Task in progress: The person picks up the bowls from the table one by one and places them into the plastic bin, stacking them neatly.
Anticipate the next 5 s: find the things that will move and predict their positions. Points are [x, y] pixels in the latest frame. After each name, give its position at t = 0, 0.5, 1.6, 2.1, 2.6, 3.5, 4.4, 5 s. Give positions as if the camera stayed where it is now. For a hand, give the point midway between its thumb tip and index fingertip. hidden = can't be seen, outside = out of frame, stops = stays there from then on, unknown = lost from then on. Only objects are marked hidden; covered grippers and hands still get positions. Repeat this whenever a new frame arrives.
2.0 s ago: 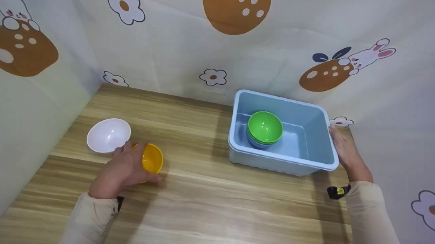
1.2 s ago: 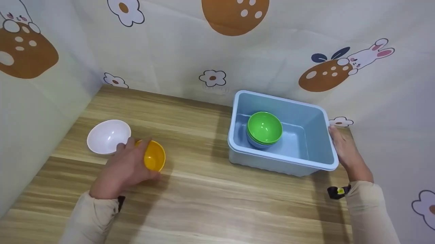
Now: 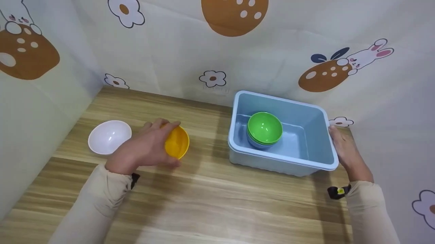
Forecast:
yellow bowl: [173, 142] [188, 134] [219, 126] [236, 119] [249, 114] [261, 106] [270, 99] [286, 105]
left hand: [178, 145] [193, 138] [224, 130] [240, 125] [253, 119] [264, 111] [273, 105] [289, 112]

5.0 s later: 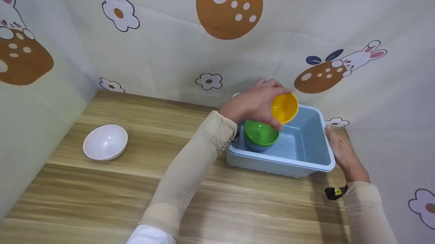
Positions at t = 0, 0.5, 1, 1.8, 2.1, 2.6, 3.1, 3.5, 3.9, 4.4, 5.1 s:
yellow bowl: [282, 107] [285, 113] [280, 118] [270, 122] [268, 124] [266, 127] stops
left hand: [285, 113] [288, 119] [284, 123] [275, 128] [272, 131] [270, 134] [269, 136] [269, 136] [269, 137] [275, 135] [289, 115]

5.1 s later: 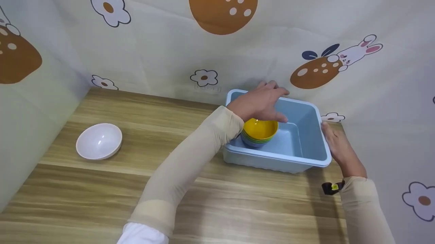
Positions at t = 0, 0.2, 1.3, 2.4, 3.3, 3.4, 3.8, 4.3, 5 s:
left hand: [286, 111] [282, 103] [239, 89] [179, 101] [130, 108] [126, 110] [116, 120] [111, 129] [111, 134]

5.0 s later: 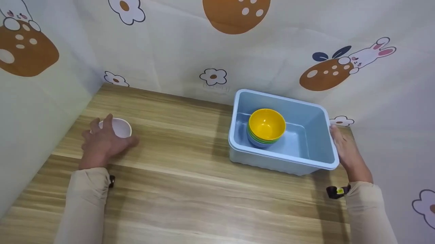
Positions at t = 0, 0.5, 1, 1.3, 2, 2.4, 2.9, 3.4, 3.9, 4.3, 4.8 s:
white bowl: [110, 135] [110, 134] [114, 130] [118, 126] [135, 115] [146, 109] [161, 105] [174, 98] [195, 91] [205, 91] [217, 93]
left hand: [121, 128] [120, 129] [122, 126] [127, 123] [143, 114] [155, 108] [169, 105] [181, 100] [203, 96] [213, 95] [224, 97]

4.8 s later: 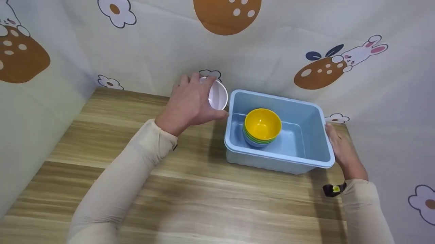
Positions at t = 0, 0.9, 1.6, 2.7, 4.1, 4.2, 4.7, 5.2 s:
white bowl: [211, 95] [244, 96] [264, 95] [273, 95] [275, 114] [274, 114] [271, 118] [269, 121]
left hand: [219, 98] [252, 100] [271, 102] [280, 100] [283, 120] [283, 121] [279, 125] [277, 130]

